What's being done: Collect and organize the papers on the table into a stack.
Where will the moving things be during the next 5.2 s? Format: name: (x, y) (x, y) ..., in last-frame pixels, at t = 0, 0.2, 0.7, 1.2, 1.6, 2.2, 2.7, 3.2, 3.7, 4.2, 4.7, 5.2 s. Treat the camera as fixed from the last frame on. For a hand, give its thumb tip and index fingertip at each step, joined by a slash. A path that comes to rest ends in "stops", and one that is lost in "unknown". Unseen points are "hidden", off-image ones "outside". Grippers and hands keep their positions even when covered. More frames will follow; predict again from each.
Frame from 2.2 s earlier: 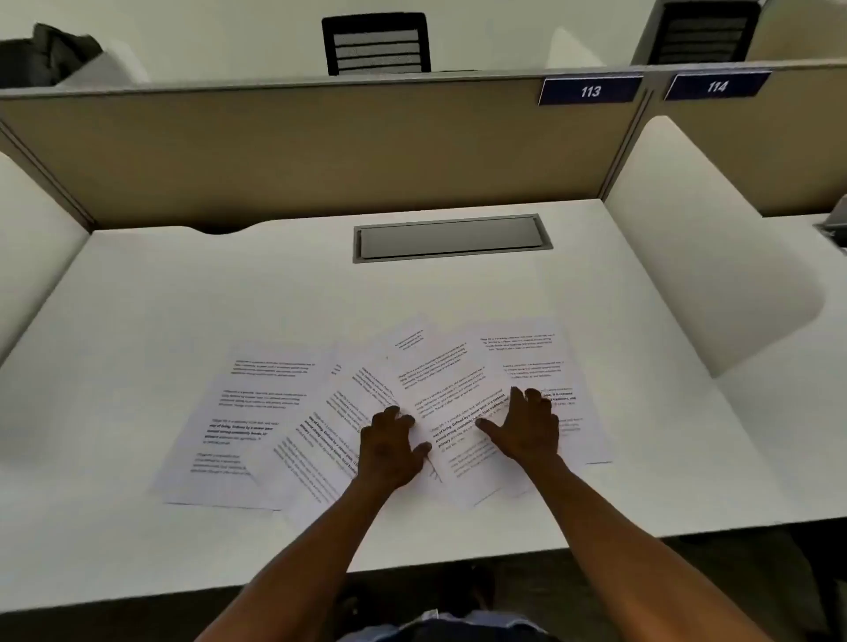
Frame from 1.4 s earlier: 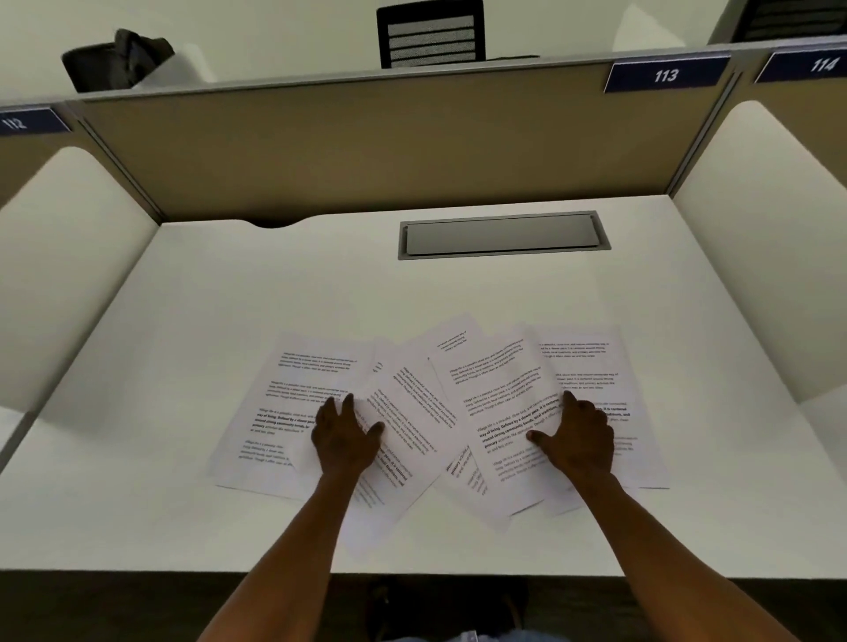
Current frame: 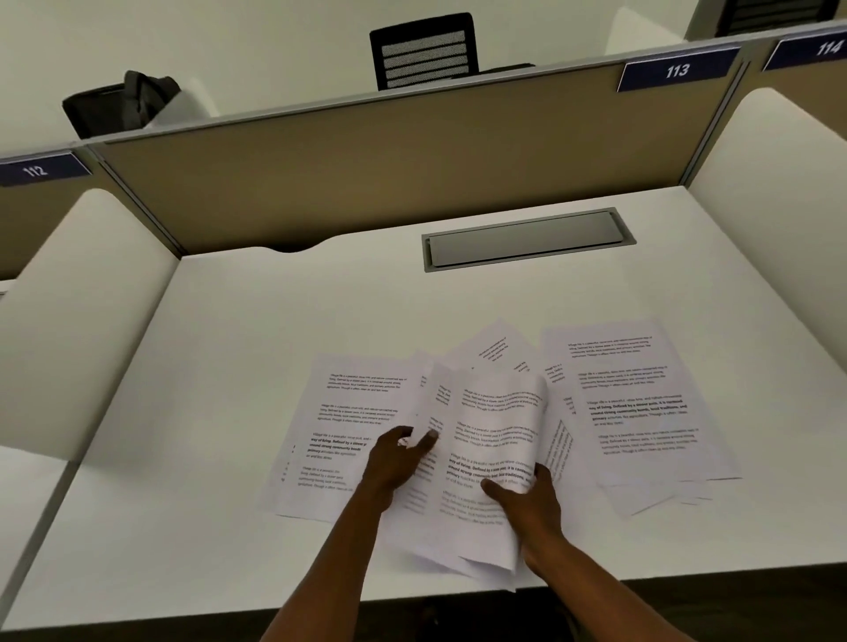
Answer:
stack of printed papers: (487, 466) (470, 470) (483, 459) (492, 474) (491, 478) (474, 482) (480, 468) (468, 477) (438, 468) (415, 460) (414, 455) (386, 455)
thin pile of printed sheets: (341, 434) (341, 434) (341, 434) (341, 434) (341, 434) (341, 434) (341, 434) (341, 434) (341, 434) (341, 434) (334, 437) (321, 432)
left hand: (437, 432)/(420, 432) (450, 464)/(429, 439) (450, 447)/(448, 412) (402, 445)/(377, 418) (406, 455)/(373, 420) (442, 440)/(423, 421) (440, 462)/(442, 425) (434, 461)/(429, 430) (397, 470)/(393, 436) (364, 452)/(360, 440) (328, 458)/(275, 434) (323, 445)/(300, 441)
right hand: (481, 483)/(517, 462) (467, 493)/(505, 470) (521, 458)/(510, 451) (527, 474)/(537, 455) (521, 481)/(535, 465) (508, 484)/(518, 467) (519, 460)/(538, 451) (498, 471)/(514, 438) (476, 459)/(494, 425) (455, 452)/(474, 420) (448, 449)/(464, 425) (422, 443)/(439, 418)

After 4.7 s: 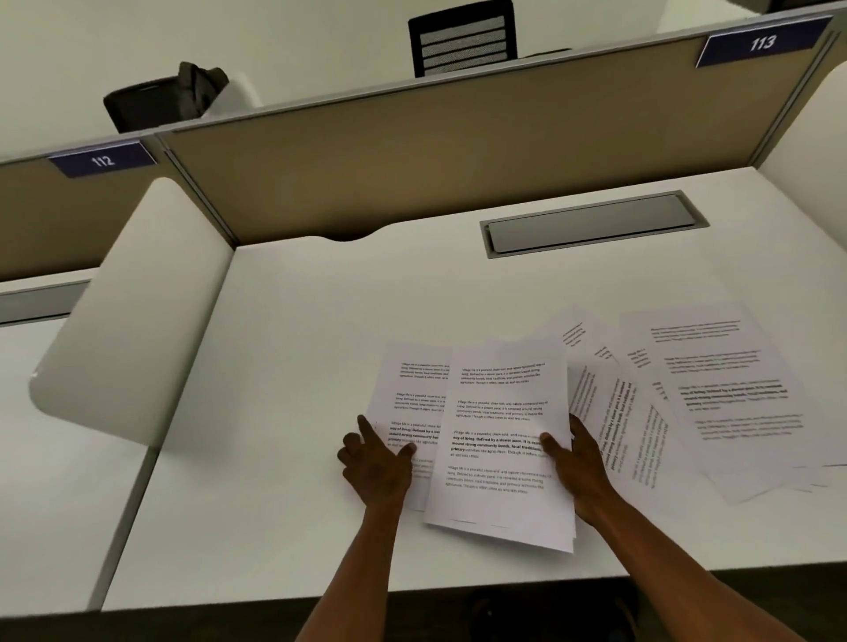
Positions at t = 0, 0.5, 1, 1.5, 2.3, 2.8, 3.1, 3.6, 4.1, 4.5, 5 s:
stack of printed papers: (503, 441) (475, 440) (438, 439) (430, 419) (493, 446) (571, 428) (676, 413) (746, 402) (754, 399) (764, 398) (802, 381)
left hand: (413, 444)/(357, 420) (411, 431)/(383, 427) (403, 437)/(387, 424) (411, 422)/(407, 391) (467, 461)/(449, 418) (548, 442)/(513, 404) (634, 440)/(606, 401) (721, 420)/(677, 396) (735, 401)/(665, 383) (736, 384)/(699, 366) (757, 378)/(737, 345)
right hand: (542, 434)/(554, 410) (514, 428)/(527, 403) (476, 424)/(482, 407) (468, 409)/(479, 410) (540, 430)/(540, 405) (622, 419)/(633, 384) (729, 409)/(732, 377) (790, 405)/(799, 380) (796, 407)/(808, 382) (798, 406)/(808, 384) (831, 360)/(835, 346)

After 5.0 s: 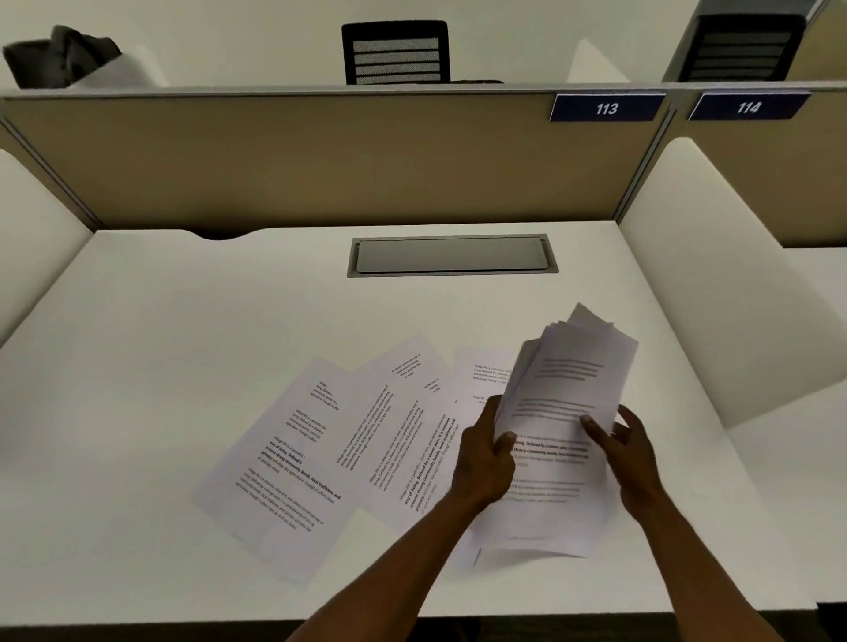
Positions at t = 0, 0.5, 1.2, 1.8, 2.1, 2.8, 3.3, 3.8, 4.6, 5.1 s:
stack of printed papers: (556, 437) (501, 445) (446, 450) (421, 432) (412, 432) (430, 449) (471, 451) (442, 460) (313, 497) (250, 501)
printed paper sheet: (400, 443) (400, 443) (300, 457) (341, 453) hidden hidden hidden hidden hidden hidden
printed paper sheet: (285, 474) (285, 474) (285, 474) (285, 474) (285, 474) (285, 474) (301, 471) (282, 476) (205, 486) hidden
left hand: (511, 431)/(504, 396) (450, 436)/(421, 404) (362, 464)/(312, 424) (326, 438)/(332, 400) (320, 431)/(344, 392) (343, 363)/(356, 355) (305, 426)/(272, 402) (284, 460)/(220, 426) (229, 483)/(234, 471) (203, 519)/(214, 486)
right hand: (583, 420)/(604, 404) (528, 421)/(533, 381) (465, 423)/(466, 396) (457, 400)/(456, 385) (441, 400)/(442, 383) (453, 420)/(458, 383) (502, 430)/(510, 394) (479, 454)/(488, 421) (354, 484)/(373, 446) (295, 474)/(321, 437)

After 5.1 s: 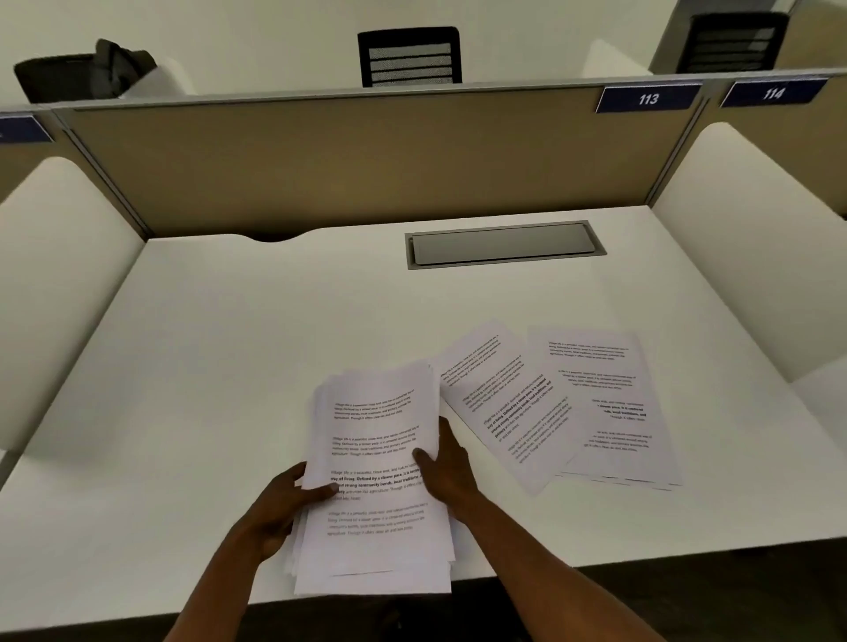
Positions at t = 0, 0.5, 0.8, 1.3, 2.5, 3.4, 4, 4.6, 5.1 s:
stack of printed papers: (376, 477) (366, 470) (367, 469) (358, 468) (376, 458) (410, 451) (431, 451) (436, 445) (445, 445)
printed paper sheet: (510, 404) (509, 394) (503, 402) (433, 458) hidden hidden hidden hidden hidden
thin pile of printed sheets: (606, 404) (606, 404) (606, 404) (606, 404) (606, 404) (579, 402) (484, 416) hidden hidden
left hand: (340, 495)/(333, 468) (324, 485)/(317, 461) (328, 477)/(291, 436) (335, 454)/(325, 446) (340, 461)/(302, 423) (379, 451)/(335, 419) (399, 438)/(381, 421) (409, 438)/(343, 411) (407, 435)/(404, 411)
right hand: (416, 448)/(430, 414) (466, 430)/(488, 401) (469, 428)/(480, 416) (391, 434)/(404, 436) (365, 443)/(386, 407) (546, 421)/(547, 407) (470, 424)/(479, 403) (392, 468)/(403, 448) (485, 392)/(492, 413)

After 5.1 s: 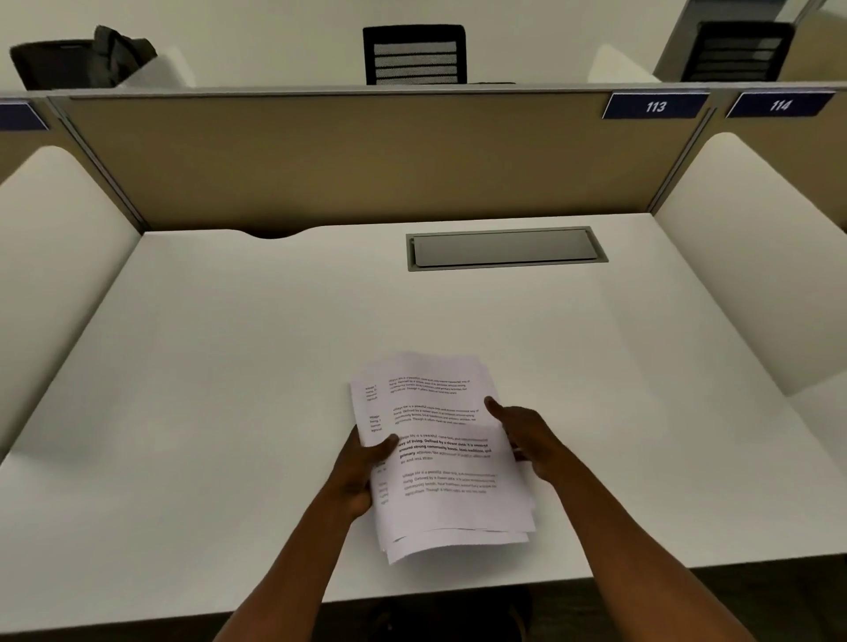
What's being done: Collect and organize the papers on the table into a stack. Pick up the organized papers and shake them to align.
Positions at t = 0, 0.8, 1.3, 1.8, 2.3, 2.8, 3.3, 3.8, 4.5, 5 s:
stack of printed papers: (442, 453) (465, 445) (475, 360) (481, 344) (488, 351) (493, 357) (492, 356) (482, 353) (480, 377) (464, 376)
left hand: (404, 442)/(401, 417) (427, 426)/(404, 408) (435, 360)/(406, 338) (440, 365)/(417, 342) (445, 363)/(424, 337) (449, 372)/(434, 352) (446, 383)/(434, 361) (449, 375)/(439, 359) (439, 348)/(424, 310) (394, 358)/(385, 341)
right hand: (484, 400)/(490, 421) (508, 408)/(508, 405) (521, 356)/(531, 330) (521, 361)/(531, 339) (530, 364)/(536, 341) (529, 378)/(535, 357) (527, 386)/(531, 368) (535, 376)/(534, 353) (532, 351)/(516, 344) (586, 393)/(556, 364)

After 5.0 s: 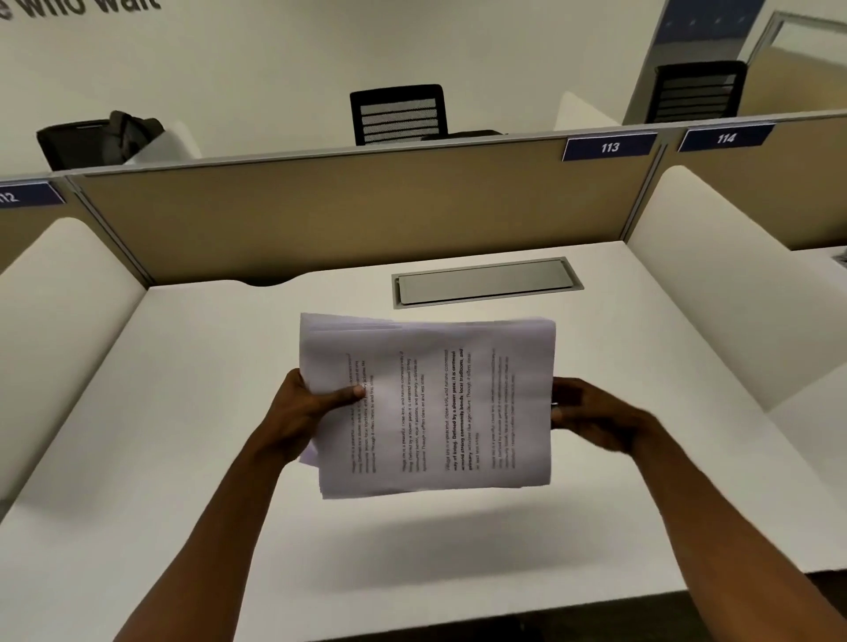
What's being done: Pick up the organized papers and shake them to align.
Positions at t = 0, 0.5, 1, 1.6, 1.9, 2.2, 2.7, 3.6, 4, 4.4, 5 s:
stack of printed papers: (430, 405) (440, 395) (448, 404) (458, 420) (458, 412) (458, 417) (457, 419) (412, 372) (390, 381) (397, 377) (404, 392)
left hand: (362, 392)/(357, 376) (371, 398)/(363, 385) (379, 409)/(372, 396) (390, 419)/(383, 406) (391, 414)/(384, 403) (389, 418)/(385, 408) (391, 429)/(390, 418) (368, 360)/(374, 362) (340, 375)/(348, 371) (352, 385)/(361, 385) (363, 399)/(367, 393)
right hand: (544, 415)/(518, 389) (512, 384)/(504, 375) (513, 407)/(510, 391) (507, 426)/(515, 409) (506, 423)/(516, 403) (509, 425)/(516, 409) (506, 433)/(515, 416) (450, 343)/(445, 327) (451, 396)/(456, 348) (438, 382)/(439, 367) (443, 405)/(444, 388)

